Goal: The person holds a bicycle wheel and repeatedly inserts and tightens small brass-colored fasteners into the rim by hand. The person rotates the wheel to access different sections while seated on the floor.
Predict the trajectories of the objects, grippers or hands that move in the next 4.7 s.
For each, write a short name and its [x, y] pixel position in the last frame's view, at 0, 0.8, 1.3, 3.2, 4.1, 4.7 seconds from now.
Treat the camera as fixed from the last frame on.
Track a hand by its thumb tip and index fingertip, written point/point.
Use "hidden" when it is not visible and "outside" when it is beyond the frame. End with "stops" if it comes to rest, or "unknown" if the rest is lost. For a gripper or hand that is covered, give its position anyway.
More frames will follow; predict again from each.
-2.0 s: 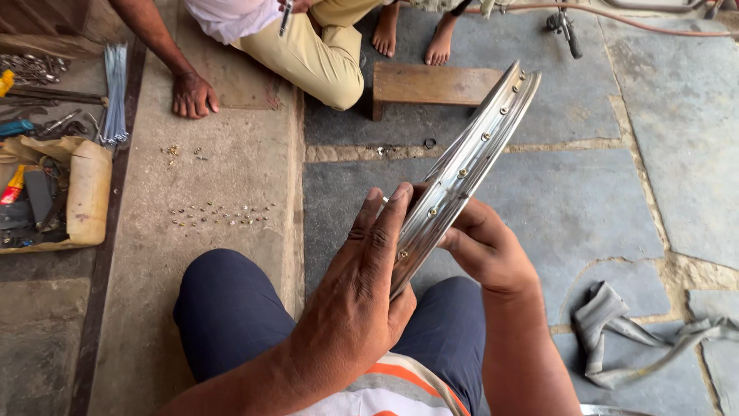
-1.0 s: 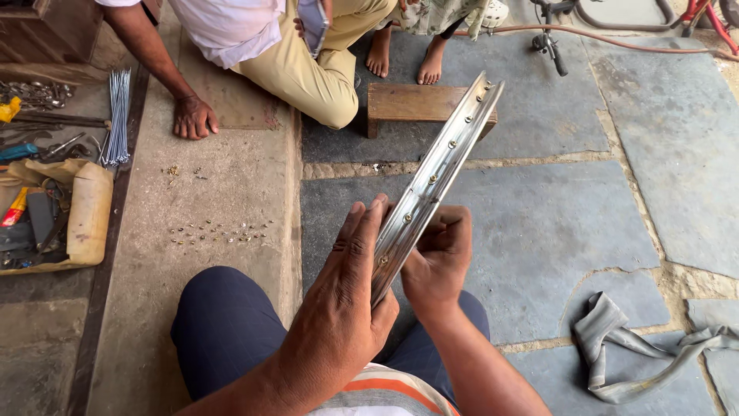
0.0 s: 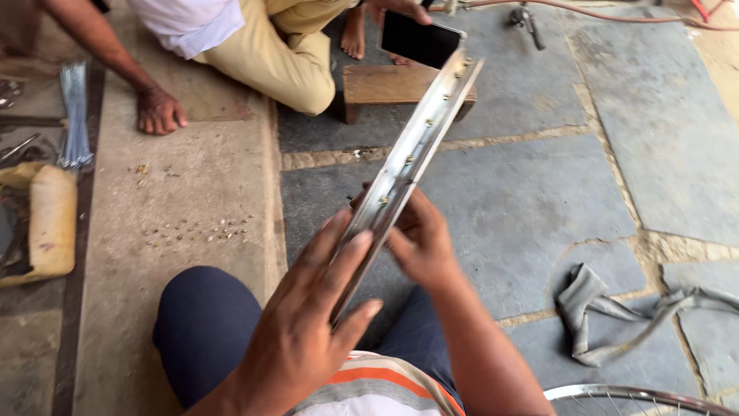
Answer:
silver spoked bicycle wheel: [402, 183] [390, 195] [395, 183] [381, 221] [378, 222] [372, 225]
left hand: [376, 304]/[357, 233] [360, 277]/[350, 210] [363, 277]/[359, 220] outside [233, 364]/[321, 267] [332, 388]/[303, 268]
right hand: [378, 227]/[379, 193] [374, 235]/[381, 223] [376, 223]/[401, 211] [396, 233]/[388, 219] stops

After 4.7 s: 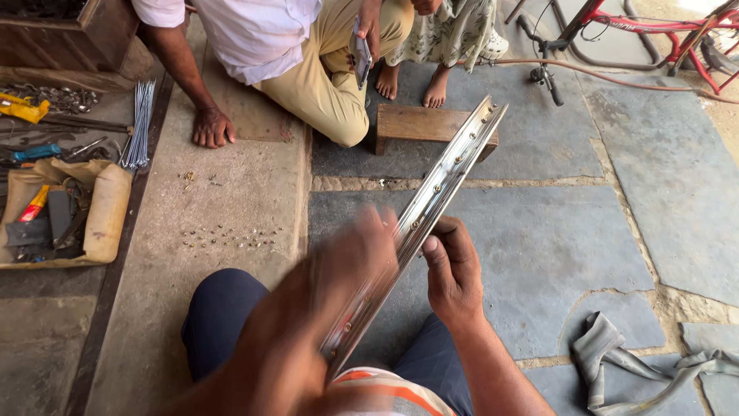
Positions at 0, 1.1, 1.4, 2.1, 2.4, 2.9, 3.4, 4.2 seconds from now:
silver spoked bicycle wheel: [416, 225] [442, 200] [442, 200] [432, 201] [435, 200] [443, 205] [433, 212] [429, 201]
left hand: [380, 356]/[363, 246] [423, 290]/[404, 205] [419, 295]/[402, 210] [405, 269]/[404, 183] [409, 269]/[408, 190] [412, 273]/[425, 204] [385, 305]/[397, 241] [396, 269]/[400, 214]
right hand: [429, 241]/[421, 229] [424, 222]/[443, 214] [435, 249]/[441, 237] [434, 215]/[430, 209] [429, 231]/[439, 224] [441, 220]/[437, 215] [422, 246]/[424, 236] [405, 236]/[419, 213]

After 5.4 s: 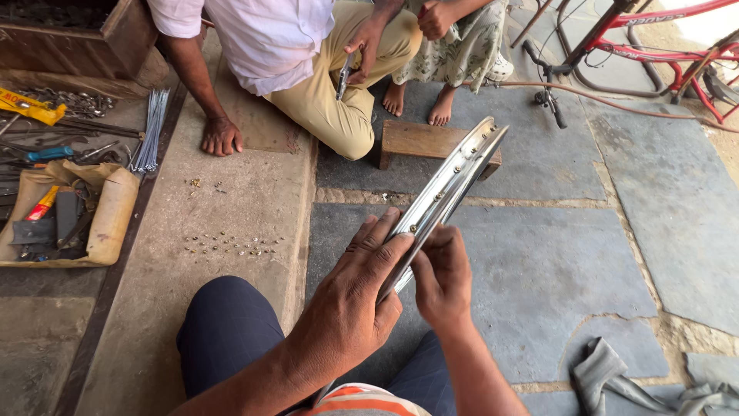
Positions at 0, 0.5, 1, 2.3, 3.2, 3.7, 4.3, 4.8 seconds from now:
left hand: [392, 290]/[402, 230] [395, 295]/[401, 232] [395, 290]/[405, 227] [401, 295]/[383, 214] [377, 312]/[393, 255] [382, 287]/[398, 226] [389, 279]/[399, 219] [393, 287]/[405, 225]
right hand: [409, 251]/[419, 240] [408, 248]/[405, 213] [412, 238]/[430, 224] [407, 231]/[414, 214] [452, 228]/[458, 221] [416, 235]/[417, 223] [411, 241]/[421, 220] [410, 238]/[438, 219]

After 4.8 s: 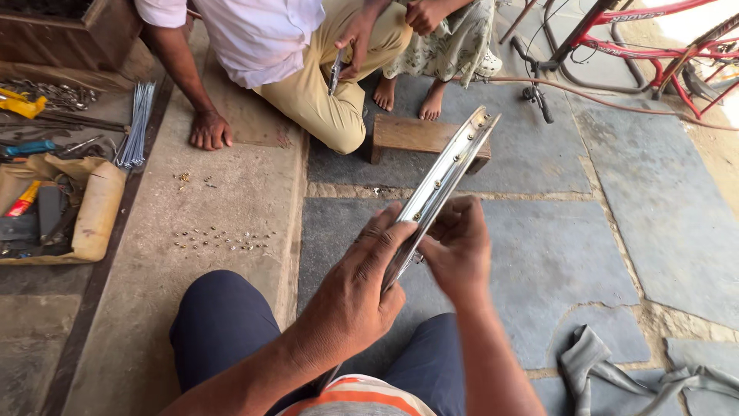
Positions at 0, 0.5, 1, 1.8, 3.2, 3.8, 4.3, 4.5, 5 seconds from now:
silver spoked bicycle wheel: [427, 208] [443, 208] [448, 206] [452, 208] [444, 221] [441, 206] [448, 197] [454, 205] [448, 206]
left hand: [393, 282]/[406, 220] [410, 281]/[395, 203] [411, 286]/[401, 206] [415, 288]/[405, 205] [395, 302]/[408, 249] [425, 269]/[422, 209] [428, 269]/[417, 216] [432, 275]/[424, 226] [426, 274]/[418, 232]
right hand: [409, 233]/[436, 214] [424, 222]/[443, 211] [427, 227]/[452, 210] [430, 232]/[451, 228] [426, 261]/[435, 257] [411, 231]/[426, 227] [416, 238]/[432, 225] [410, 233]/[415, 207] [412, 236]/[425, 231]

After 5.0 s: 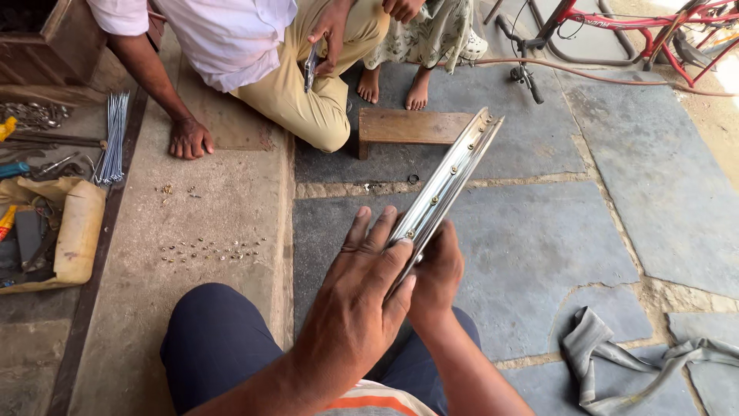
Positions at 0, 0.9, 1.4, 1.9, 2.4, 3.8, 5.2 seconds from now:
silver spoked bicycle wheel: [434, 203] [434, 198] [435, 196] [428, 198] [415, 211] [414, 208] [442, 203]
left hand: [415, 279]/[403, 237] [409, 276]/[400, 234] [410, 279]/[401, 235] [403, 278]/[395, 234] [373, 321]/[377, 264] [378, 291]/[381, 232] [397, 299]/[382, 218]
right hand: [401, 236]/[413, 229] [402, 231]/[420, 214] [395, 232]/[412, 214] [402, 250]/[400, 209] [425, 237]/[433, 227] [385, 227]/[394, 216] [417, 250]/[422, 217]

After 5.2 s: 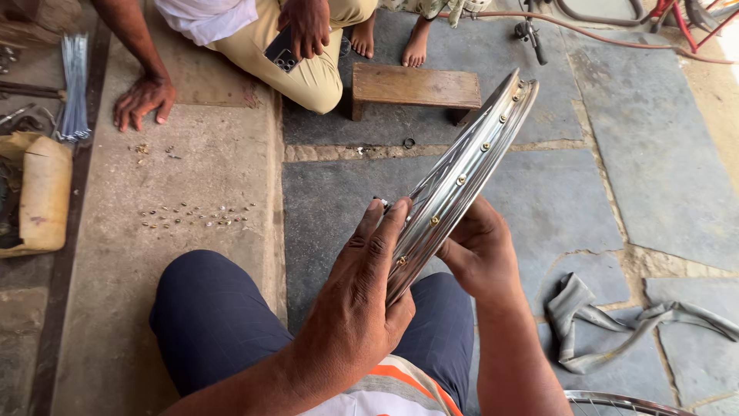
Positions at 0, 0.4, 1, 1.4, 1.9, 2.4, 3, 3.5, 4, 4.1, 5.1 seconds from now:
silver spoked bicycle wheel: [455, 187] [446, 190] [424, 188] [402, 202] [403, 201] [407, 191] [425, 182] [436, 179] [445, 185] [448, 188] [452, 186]
left hand: [406, 290]/[394, 205] [405, 281]/[396, 199] [388, 278]/[403, 205] [380, 251]/[397, 169] [374, 254]/[383, 176] [381, 257]/[384, 192] [392, 262]/[400, 202] [391, 271]/[405, 211] [403, 273]/[390, 193] [409, 275]/[397, 195] [411, 271]/[398, 189]
right hand: [425, 237]/[430, 200] [420, 233]/[433, 200] [438, 183]/[441, 175] [410, 193]/[417, 181] [391, 200]/[407, 188] [388, 208]/[410, 192] [393, 204]/[414, 192] [406, 222]/[424, 218] [421, 228]/[415, 189] [410, 207]/[422, 191] [423, 221]/[429, 188]

